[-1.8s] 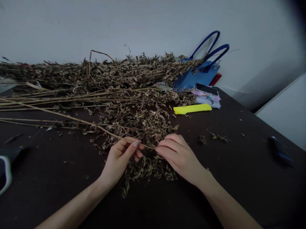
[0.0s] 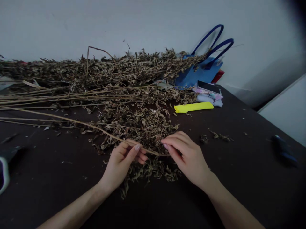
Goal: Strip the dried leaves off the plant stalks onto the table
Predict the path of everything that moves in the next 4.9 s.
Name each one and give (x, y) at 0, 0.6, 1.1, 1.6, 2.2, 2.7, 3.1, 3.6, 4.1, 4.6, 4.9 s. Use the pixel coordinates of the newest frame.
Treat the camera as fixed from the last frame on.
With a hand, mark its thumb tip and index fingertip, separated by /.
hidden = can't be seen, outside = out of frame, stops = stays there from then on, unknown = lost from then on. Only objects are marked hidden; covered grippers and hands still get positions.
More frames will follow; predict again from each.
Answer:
long thin dried plant stalk: (81, 123) (83, 123) (82, 124) (84, 123) (84, 123) (83, 123) (84, 123) (79, 121) (75, 120) stops
left hand: (141, 146)/(142, 149) (140, 147)/(144, 149) (140, 146)/(143, 149) (139, 146)/(143, 149) (139, 145)/(143, 149) (139, 145)/(141, 149) (139, 146)/(142, 150) (133, 140)/(137, 145) (128, 136)/(130, 140) (129, 137)/(131, 138) (144, 151)/(143, 148)
right hand: (168, 146)/(161, 144) (163, 154)/(155, 149) (164, 148)/(159, 145) (171, 141)/(163, 136) (166, 155)/(163, 160) (166, 155)/(163, 158) (167, 154)/(168, 160) (184, 139)/(177, 131) (165, 147)/(168, 148) (165, 146)/(164, 146) (158, 154)/(156, 156)

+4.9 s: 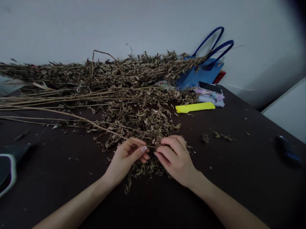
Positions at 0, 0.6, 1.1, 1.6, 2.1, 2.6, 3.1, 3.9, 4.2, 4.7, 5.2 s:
left hand: (146, 148)/(145, 146) (143, 145)/(143, 146) (146, 148)/(145, 149) (148, 150)/(147, 152) (153, 156)/(154, 151) (155, 160)/(157, 157) (155, 159)/(154, 161) (146, 147)/(145, 148) (146, 147)/(146, 147) (143, 144)/(147, 145) (144, 146)/(148, 144)
right hand: (160, 152)/(157, 153) (162, 148)/(160, 142) (170, 142)/(164, 140) (166, 142)/(161, 142) (164, 145)/(162, 148) (162, 148)/(158, 150) (163, 147)/(160, 148) (170, 144)/(165, 146) (166, 149)/(164, 146) (169, 145)/(167, 147) (162, 149)/(162, 151)

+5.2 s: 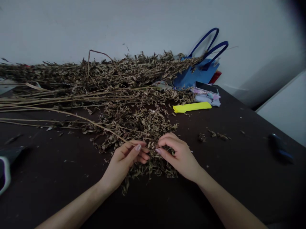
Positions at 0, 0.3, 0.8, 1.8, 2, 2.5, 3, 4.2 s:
left hand: (141, 146)/(145, 145) (141, 146)/(146, 147) (140, 146)/(146, 147) (142, 147)/(147, 147) (143, 148)/(148, 147) (141, 147)/(146, 147) (138, 143)/(142, 144) (143, 149)/(148, 151)
right hand: (159, 149)/(159, 151) (159, 148)/(158, 149) (160, 147)/(157, 148) (156, 153)/(153, 154) (156, 151)/(153, 155) (163, 147)/(160, 148) (168, 140)/(164, 139) (156, 151)/(154, 156)

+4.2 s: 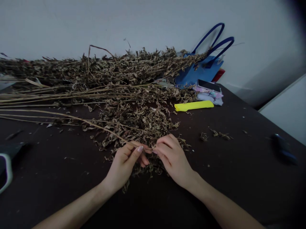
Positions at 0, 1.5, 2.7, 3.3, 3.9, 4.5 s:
left hand: (144, 147)/(149, 150) (141, 145)/(145, 147) (146, 149)/(147, 151) (147, 150)/(149, 153) (147, 150)/(148, 152) (144, 147)/(143, 149)
right hand: (157, 149)/(155, 155) (167, 138)/(159, 136) (159, 152)/(152, 150) (159, 150)/(154, 153) (162, 144)/(155, 145) (160, 148)/(153, 144)

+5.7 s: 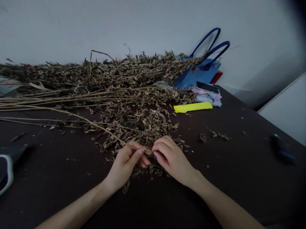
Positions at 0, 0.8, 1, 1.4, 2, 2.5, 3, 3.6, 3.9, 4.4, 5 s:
long thin dried plant stalk: (82, 117) (83, 118) (83, 118) (79, 119) (79, 115) (80, 114) (82, 115) (84, 116) (83, 118) (83, 115) (80, 123)
left hand: (145, 148)/(147, 152) (143, 146)/(141, 148) (142, 146)/(139, 148) (141, 145)/(137, 147) (137, 143)/(135, 145) (137, 143)/(134, 144) (136, 142)/(134, 143) (137, 143)/(135, 145) (134, 141)/(132, 143) (137, 143)/(140, 140) (147, 153)/(149, 150)
right hand: (156, 152)/(153, 154) (166, 139)/(162, 140) (163, 143)/(158, 144) (155, 153)/(154, 151) (163, 144)/(157, 143) (160, 151)/(154, 145) (160, 150)/(154, 144) (159, 151)/(152, 146) (160, 146)/(155, 141) (159, 150)/(153, 148) (157, 152)/(150, 153)

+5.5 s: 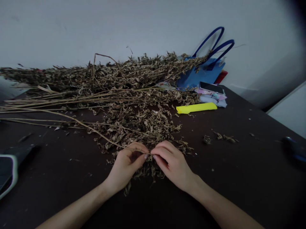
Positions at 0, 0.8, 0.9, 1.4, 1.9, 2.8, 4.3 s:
left hand: (147, 154)/(151, 156) (145, 152)/(148, 146) (146, 154)/(148, 147) (142, 148)/(143, 146) (145, 150)/(146, 150) (146, 151)/(147, 152) (145, 151)/(145, 156)
right hand: (157, 155)/(151, 156) (158, 153)/(152, 152) (158, 153)/(153, 153) (158, 157)/(151, 152) (156, 156)/(150, 155) (156, 158)/(148, 152) (147, 145)/(144, 147)

